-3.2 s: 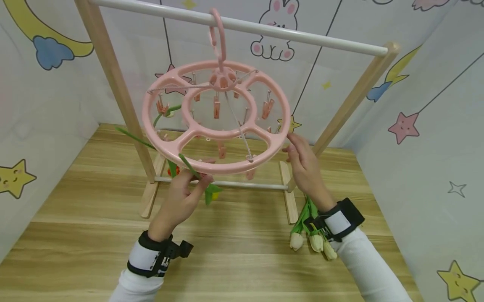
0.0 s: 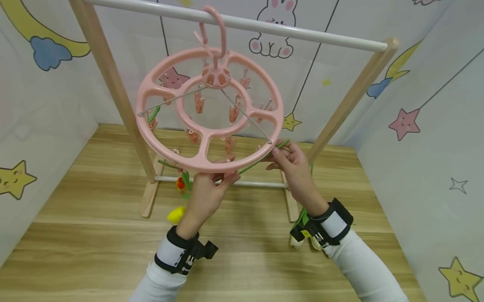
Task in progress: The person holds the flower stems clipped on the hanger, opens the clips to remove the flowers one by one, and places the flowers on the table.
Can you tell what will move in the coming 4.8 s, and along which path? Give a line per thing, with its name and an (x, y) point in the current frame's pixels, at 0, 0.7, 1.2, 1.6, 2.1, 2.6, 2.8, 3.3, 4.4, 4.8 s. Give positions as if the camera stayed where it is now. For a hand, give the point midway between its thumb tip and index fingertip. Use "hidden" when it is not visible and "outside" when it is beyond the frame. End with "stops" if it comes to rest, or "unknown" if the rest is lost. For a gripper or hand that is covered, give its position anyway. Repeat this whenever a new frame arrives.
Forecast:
pink round clip hanger: (210, 109) (207, 105) (208, 106) (206, 104) (205, 102) stops
yellow tulip: (237, 173) (236, 171) (237, 172) (238, 171) (237, 171) (234, 171) (233, 173) (254, 175) (342, 153) (357, 153)
left hand: (236, 168) (234, 162) (237, 165) (234, 163) (232, 166) (230, 164) (228, 164) stops
right hand: (269, 148) (270, 147) (267, 147) (259, 154) (254, 155) (250, 157) (254, 157) (273, 148) (356, 121) (369, 117)

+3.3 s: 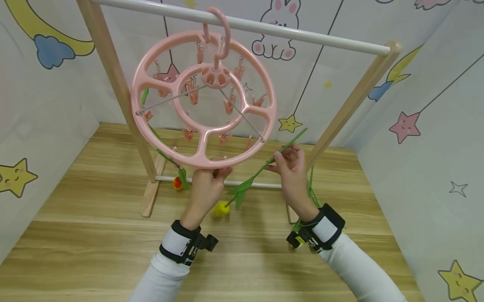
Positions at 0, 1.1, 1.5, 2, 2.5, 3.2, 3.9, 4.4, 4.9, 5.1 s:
yellow tulip: (256, 176) (344, 155) (359, 155) (360, 157) (360, 161) (349, 186) (337, 199) (333, 202) (329, 206) (328, 206)
right hand: (275, 149) (358, 123) (371, 119) (365, 120) (355, 126) (333, 144) (320, 162) (315, 169) (311, 178) (311, 179)

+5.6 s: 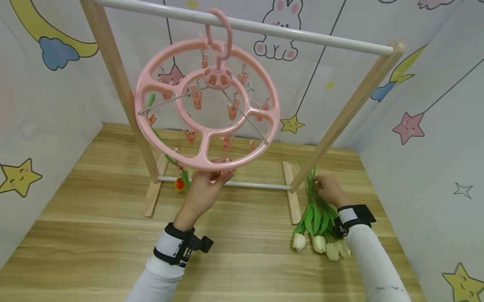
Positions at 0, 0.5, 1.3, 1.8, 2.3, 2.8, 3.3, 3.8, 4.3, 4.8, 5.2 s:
pink round clip hanger: (208, 105) (209, 105) (209, 107) (211, 108) (212, 108) (216, 107) (219, 103) (213, 107) (218, 111) (223, 115) (227, 116)
white tulip: (155, 131) (155, 131) (155, 131) (155, 131) (155, 131) (155, 131) (155, 131) (155, 131) (160, 147) (187, 178) (197, 185)
left hand: (230, 168) (232, 169) (234, 169) (238, 171) (233, 160) (232, 188) (190, 186) (177, 154) (185, 159) (196, 168) (203, 171)
right hand: (310, 183) (308, 184) (302, 197) (262, 173) (232, 168) (240, 160) (255, 154) (264, 150) (267, 149) (273, 147) (274, 150)

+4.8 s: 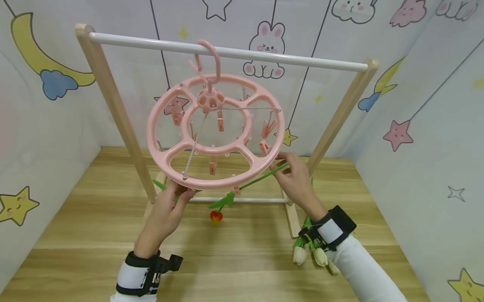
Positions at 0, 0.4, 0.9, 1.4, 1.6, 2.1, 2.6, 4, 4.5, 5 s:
pink round clip hanger: (216, 131) (219, 132) (221, 131) (220, 130) (219, 130) (212, 131) (211, 130) (202, 129) stops
white tulip: (175, 191) (185, 197) (205, 197) (210, 195) (211, 195) (207, 201) (218, 197) (223, 191) stops
left hand: (191, 184) (198, 186) (201, 188) (204, 188) (207, 188) (207, 191) (220, 192) (229, 185) (230, 184) (229, 180)
right hand: (266, 159) (267, 162) (254, 213) (242, 189) (243, 185) (245, 181) (245, 178) (259, 163) stops

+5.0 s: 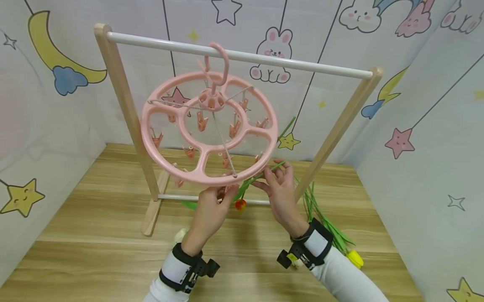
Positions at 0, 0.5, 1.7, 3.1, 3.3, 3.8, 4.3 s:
white tulip: (233, 190) (233, 190) (235, 190) (285, 187) (292, 188) (313, 181) (333, 180)
left hand: (234, 181) (235, 182) (229, 182) (225, 184) stops
right hand: (265, 164) (262, 165) (250, 168) (299, 155) (306, 151) (324, 147) (347, 143)

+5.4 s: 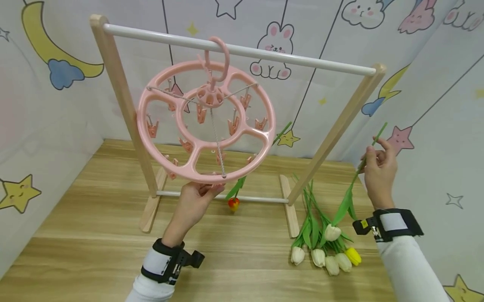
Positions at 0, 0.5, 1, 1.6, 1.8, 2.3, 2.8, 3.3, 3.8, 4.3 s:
white tulip: (354, 180) (357, 184) (363, 195) (351, 206) (347, 206) (344, 209) (343, 208) (339, 214) (330, 217) (327, 219)
right hand: (363, 142) (358, 145) (350, 153) (334, 166) (332, 169) (328, 174) (328, 174) (319, 184) (313, 193) (311, 196)

